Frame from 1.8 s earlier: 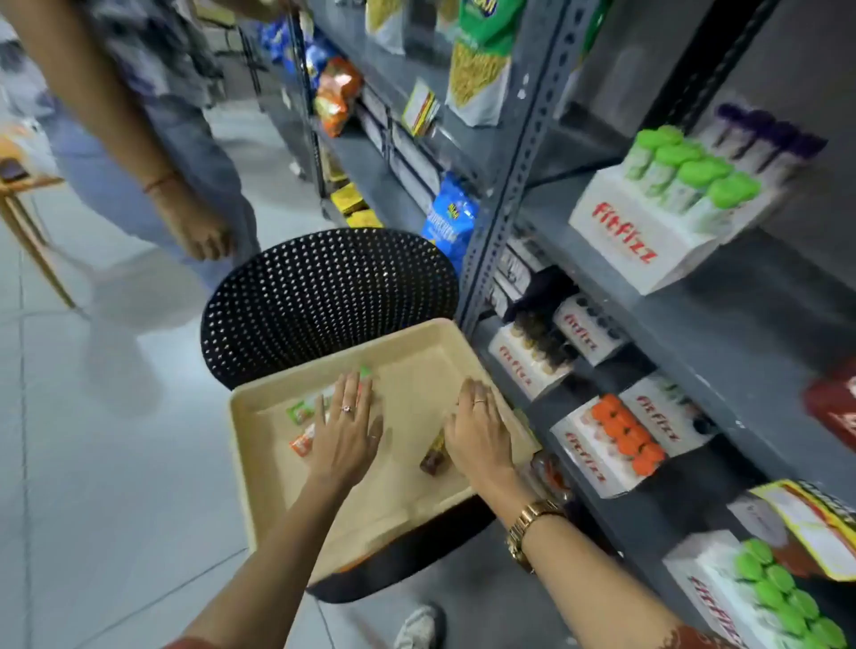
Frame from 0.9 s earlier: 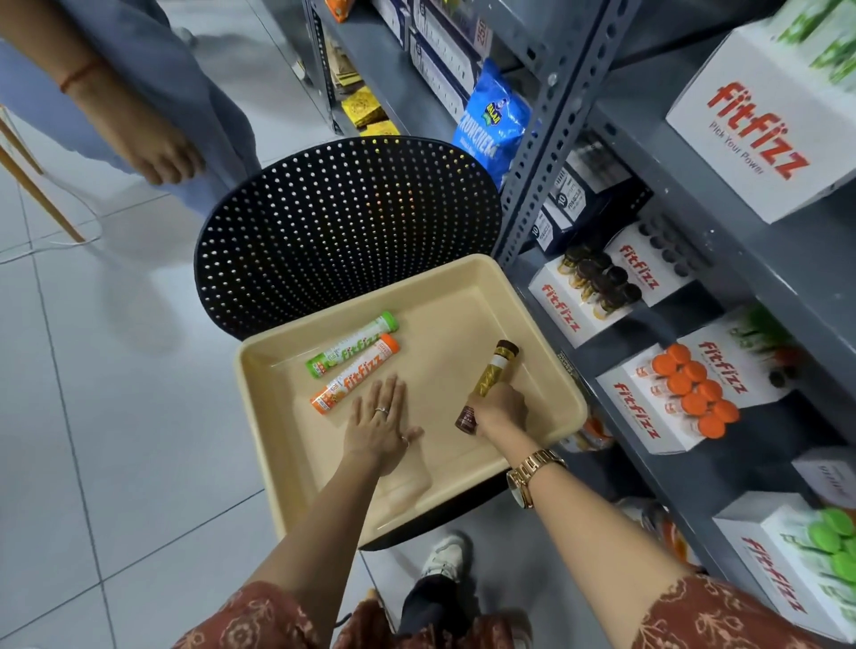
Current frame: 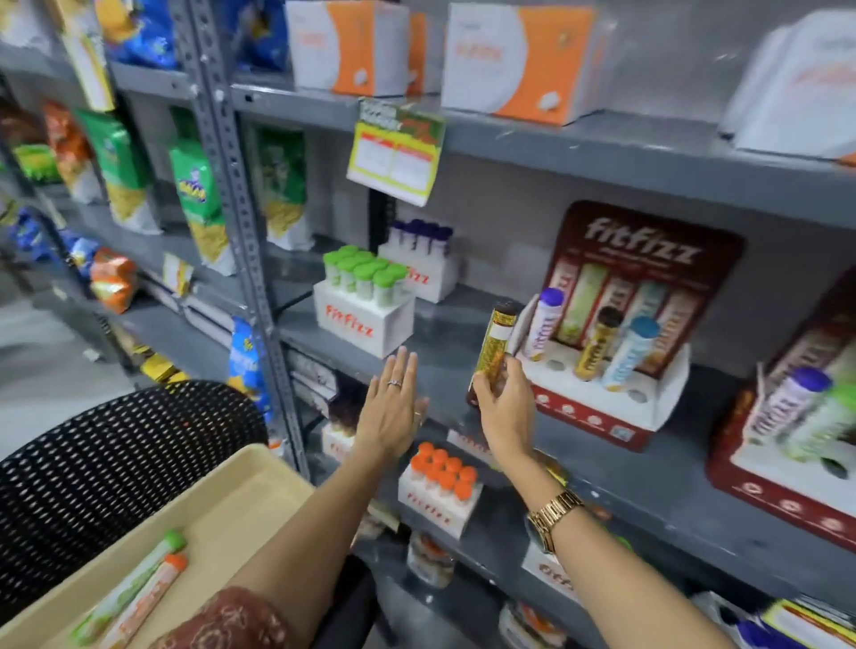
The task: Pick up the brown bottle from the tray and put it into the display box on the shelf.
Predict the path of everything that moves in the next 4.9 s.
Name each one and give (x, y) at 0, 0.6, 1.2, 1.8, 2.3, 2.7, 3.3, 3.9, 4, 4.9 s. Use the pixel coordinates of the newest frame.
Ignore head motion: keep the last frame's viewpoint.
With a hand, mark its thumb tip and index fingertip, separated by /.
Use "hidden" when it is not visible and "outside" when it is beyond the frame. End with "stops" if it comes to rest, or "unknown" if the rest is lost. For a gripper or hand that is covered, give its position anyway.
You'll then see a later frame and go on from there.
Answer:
brown fitfizz tube: (492, 352) (779, 404) outside outside outside outside outside outside outside outside
left hand: (422, 393)/(409, 350) (673, 472)/(665, 420) (727, 511)/(702, 453) (725, 511)/(700, 455) (726, 512)/(703, 456) (726, 513)/(703, 457) (726, 513)/(704, 457) (721, 512)/(698, 459) (720, 514)/(693, 459) (629, 467)/(620, 425)
right hand: (479, 373)/(487, 366) (745, 429)/(771, 409) (810, 446)/(855, 444) outside outside outside outside (845, 458)/(854, 464) (853, 462)/(854, 470) (756, 430)/(759, 449)

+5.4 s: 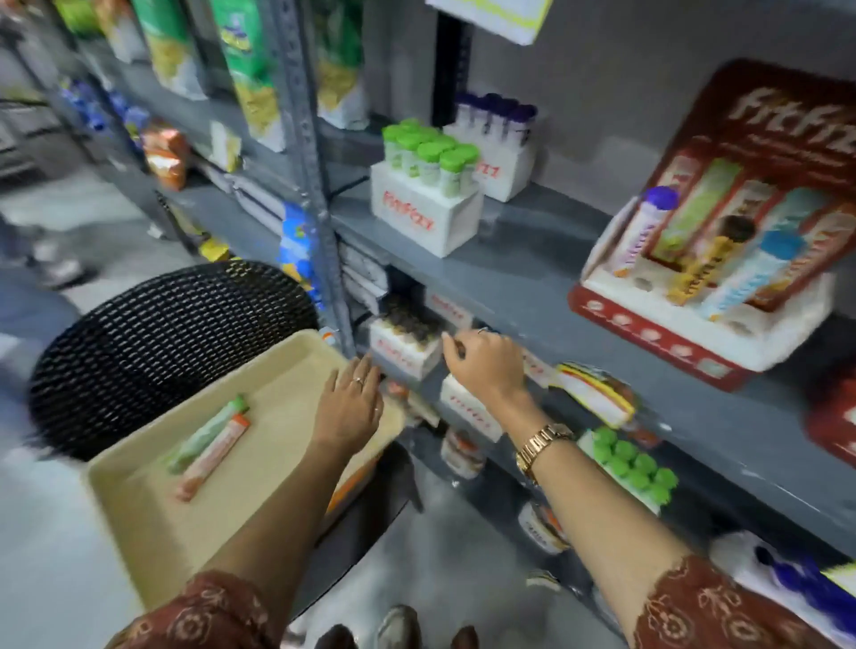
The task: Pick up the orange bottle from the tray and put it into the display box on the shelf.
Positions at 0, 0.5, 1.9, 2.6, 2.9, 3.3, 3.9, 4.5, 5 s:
orange fitfizz tube: (213, 456) (213, 456) (311, 358) (708, 273) (793, 285) (821, 266) (831, 289) (834, 294) (809, 308)
left hand: (375, 397)/(370, 368) (247, 511)/(219, 482) (296, 409)/(265, 377) (566, 329)/(553, 285) (596, 337)/(578, 309) (591, 339)/(578, 308) (590, 342)/(578, 309) (588, 333)/(572, 308) (405, 344)/(401, 335)
right hand: (448, 353)/(464, 366) (262, 421)/(265, 404) (318, 328)/(318, 328) (677, 205)/(701, 201) (767, 229)/(779, 226) (787, 229)/(802, 208) (829, 252)/(846, 218) (780, 257)/(804, 225) (523, 245)/(516, 222)

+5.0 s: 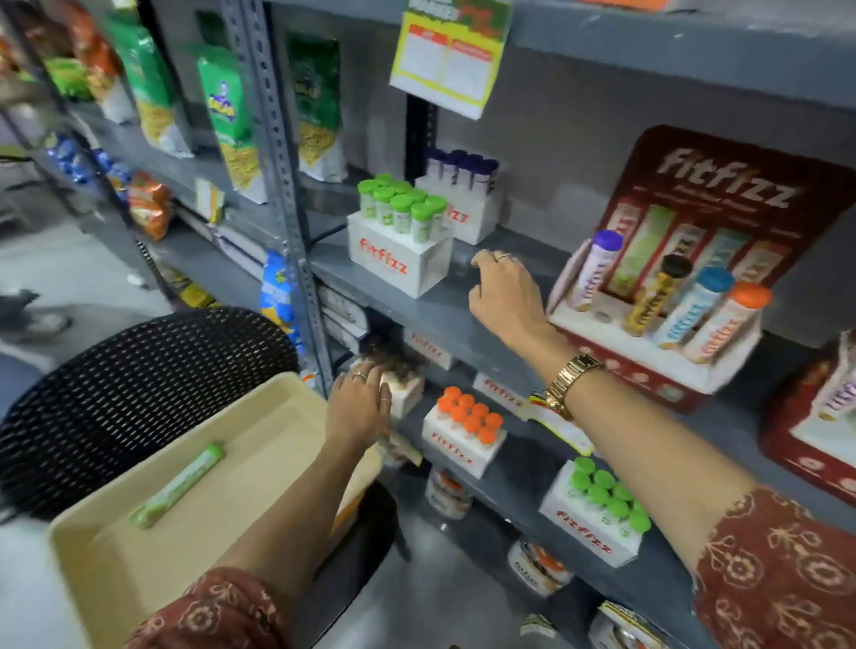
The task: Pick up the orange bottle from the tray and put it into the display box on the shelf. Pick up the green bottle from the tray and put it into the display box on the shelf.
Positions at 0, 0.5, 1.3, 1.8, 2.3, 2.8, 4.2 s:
green fitfizz tube: (178, 484) (178, 484) (179, 488) (214, 429) (356, 320) (565, 288) (648, 278)
left hand: (382, 382)/(378, 374) (201, 520)/(181, 493) (190, 554)/(158, 536) (193, 526)/(159, 505) (317, 382)/(294, 344) (477, 350)/(468, 306) (533, 365)/(524, 334)
right hand: (488, 286)/(481, 265) (265, 395)/(249, 388) (221, 452)/(206, 451) (252, 390)/(238, 393) (372, 284)/(356, 284) (594, 264)/(556, 258) (648, 258)/(642, 243)

